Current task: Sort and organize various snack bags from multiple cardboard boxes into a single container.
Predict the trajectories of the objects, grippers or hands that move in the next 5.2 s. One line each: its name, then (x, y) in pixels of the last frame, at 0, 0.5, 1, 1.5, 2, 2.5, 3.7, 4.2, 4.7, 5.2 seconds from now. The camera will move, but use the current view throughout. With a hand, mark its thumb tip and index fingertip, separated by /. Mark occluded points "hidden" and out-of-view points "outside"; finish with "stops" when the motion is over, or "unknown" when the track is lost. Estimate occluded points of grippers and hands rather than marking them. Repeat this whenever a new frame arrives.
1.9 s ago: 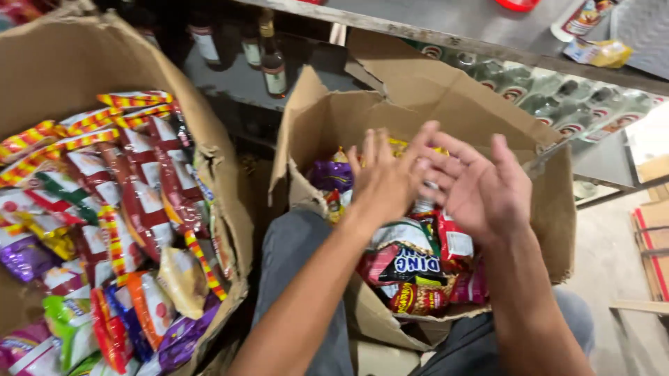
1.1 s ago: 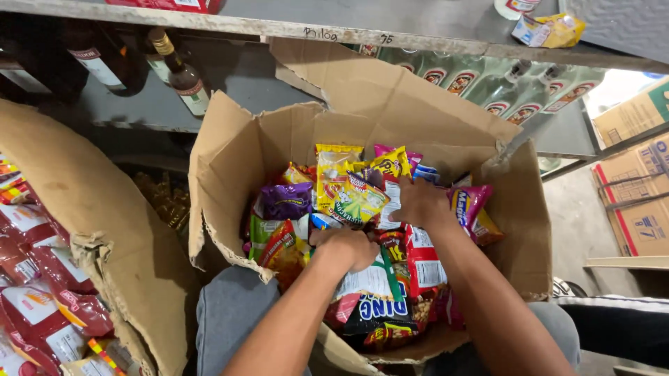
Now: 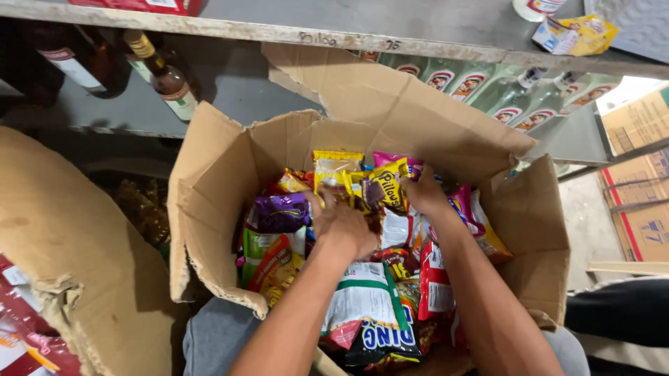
yellow Pillows snack bag: (387, 186) (366, 198) (359, 223) (350, 260) (422, 218) (491, 147) (401, 300) outside outside outside
pink Magic Thin & Crispy bag: (397, 163) (367, 178) (373, 211) (366, 228) (347, 149) (351, 169) hidden (407, 225) stops
left hand: (365, 236)/(345, 221) (365, 237)/(354, 220) (335, 214)/(331, 182) (335, 232)/(360, 201) (343, 170)/(341, 161) (318, 162)/(306, 158) outside/(354, 314) outside outside outside
right hand: (403, 179)/(420, 161) (378, 212)/(377, 193) (364, 263)/(367, 256) (363, 277)/(367, 268) (471, 180)/(445, 192) (562, 159)/(491, 159) (428, 299)/(418, 229) outside outside outside

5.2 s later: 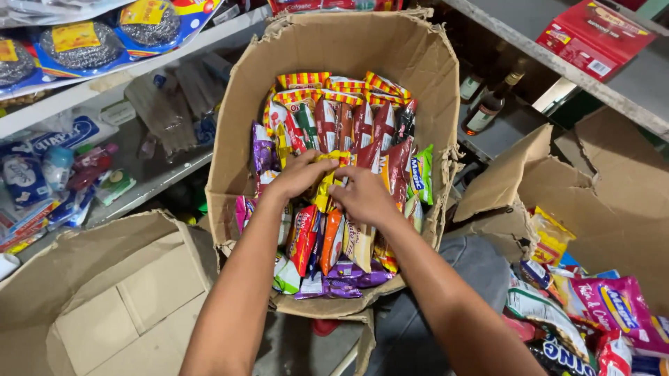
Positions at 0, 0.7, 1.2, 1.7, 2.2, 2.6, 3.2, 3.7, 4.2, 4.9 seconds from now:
black Ding Dong snack bag: (565, 358) (565, 358) (565, 358) (565, 358) (566, 363) outside outside outside stops
green Nagaraya nut bag: (544, 313) (544, 313) (544, 313) (558, 325) (545, 317) (567, 256) (582, 229) (571, 244) stops
red Chippy snack bag: (614, 355) (614, 355) (614, 355) (614, 355) (614, 355) (614, 355) (614, 355) (614, 355) (621, 356) outside
red Nagaraya nut bag: outside outside outside outside outside outside outside outside outside (612, 280)
left hand: (333, 160)/(324, 157) (486, 226)/(474, 167) (662, 309)/outside (529, 346)/(588, 325) (553, 324)/(574, 324) (580, 262)/(570, 265) (609, 221)/(606, 224) (598, 250)/(599, 258) outside (652, 296)/(656, 298)
right hand: (332, 189)/(334, 178) (473, 199)/(439, 177) outside outside/(599, 347) outside/(597, 342) outside outside outside (602, 354)/(668, 352) outside

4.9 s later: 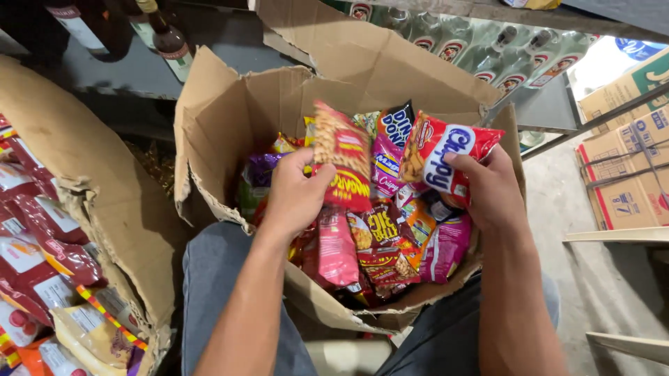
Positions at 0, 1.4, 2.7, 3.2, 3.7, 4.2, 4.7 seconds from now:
red Chippy snack bag: (447, 154) (342, 147) outside outside outside outside outside
red Nagaraya nut bag: (342, 159) (326, 131) stops
left hand: (339, 170)/(347, 166) (334, 170)/(311, 136) outside outside outside outside outside
right hand: (449, 156)/(452, 137) (380, 151)/(372, 123) outside outside outside outside outside

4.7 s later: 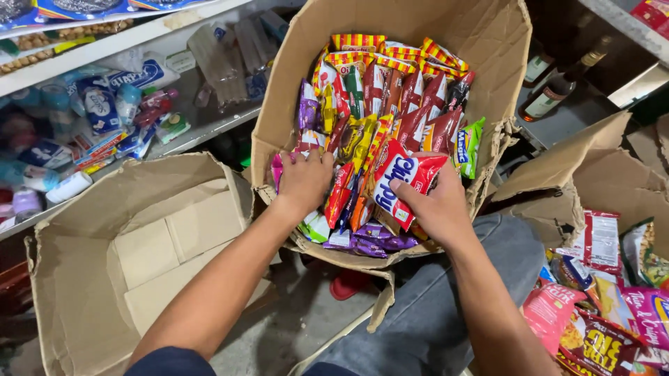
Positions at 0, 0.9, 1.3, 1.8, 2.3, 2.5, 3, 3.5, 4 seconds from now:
pink Magic Thin & Crispy bag: (650, 315) (650, 315) (650, 315) (650, 315) (667, 352) (653, 340) (663, 207) outside outside
red Chippy snack bag: (406, 180) outside outside outside outside outside outside outside hidden
left hand: (316, 182)/(320, 158) (408, 222)/(393, 174) outside outside outside outside outside outside outside
right hand: (395, 184)/(412, 161) (571, 215)/(584, 189) outside outside outside outside outside outside outside

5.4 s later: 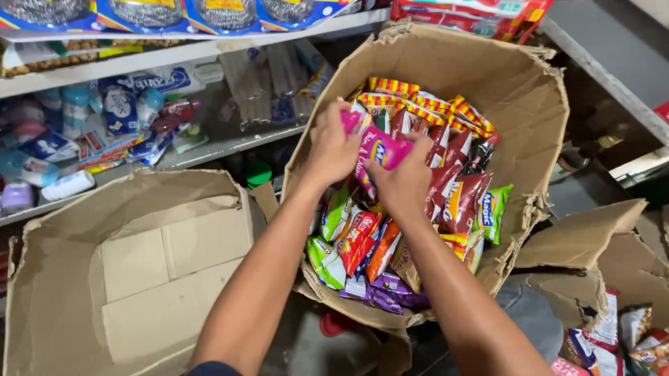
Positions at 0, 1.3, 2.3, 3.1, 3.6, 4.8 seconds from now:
pink Magic Thin & Crispy bag: (353, 125) (354, 172) (354, 171) hidden hidden hidden
pink Magic Thin & Crispy bag: (383, 154) (368, 184) (370, 183) hidden hidden hidden
left hand: (354, 134)/(346, 104) (364, 195)/(360, 148) (367, 182)/(329, 159) outside outside outside
right hand: (367, 160)/(407, 139) (329, 234)/(340, 237) (397, 223)/(414, 200) outside outside outside

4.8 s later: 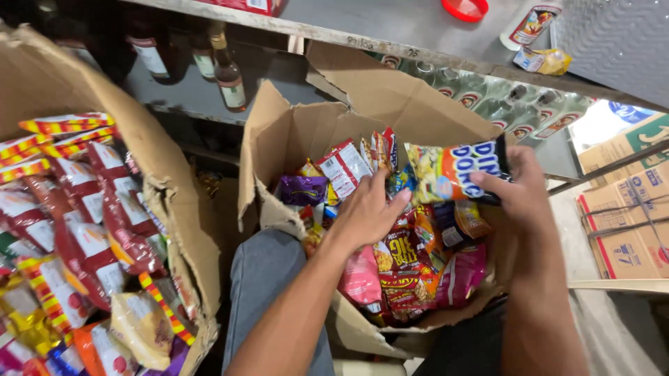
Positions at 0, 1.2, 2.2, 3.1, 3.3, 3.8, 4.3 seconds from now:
black Ding Dong snack bag: (460, 170) outside outside outside stops
left hand: (405, 196)/(385, 176) outside outside outside outside outside (22, 316)/outside
right hand: (476, 171)/(496, 152) outside outside outside outside/(3, 311) (22, 299)/(29, 273) (41, 313)/(53, 246)

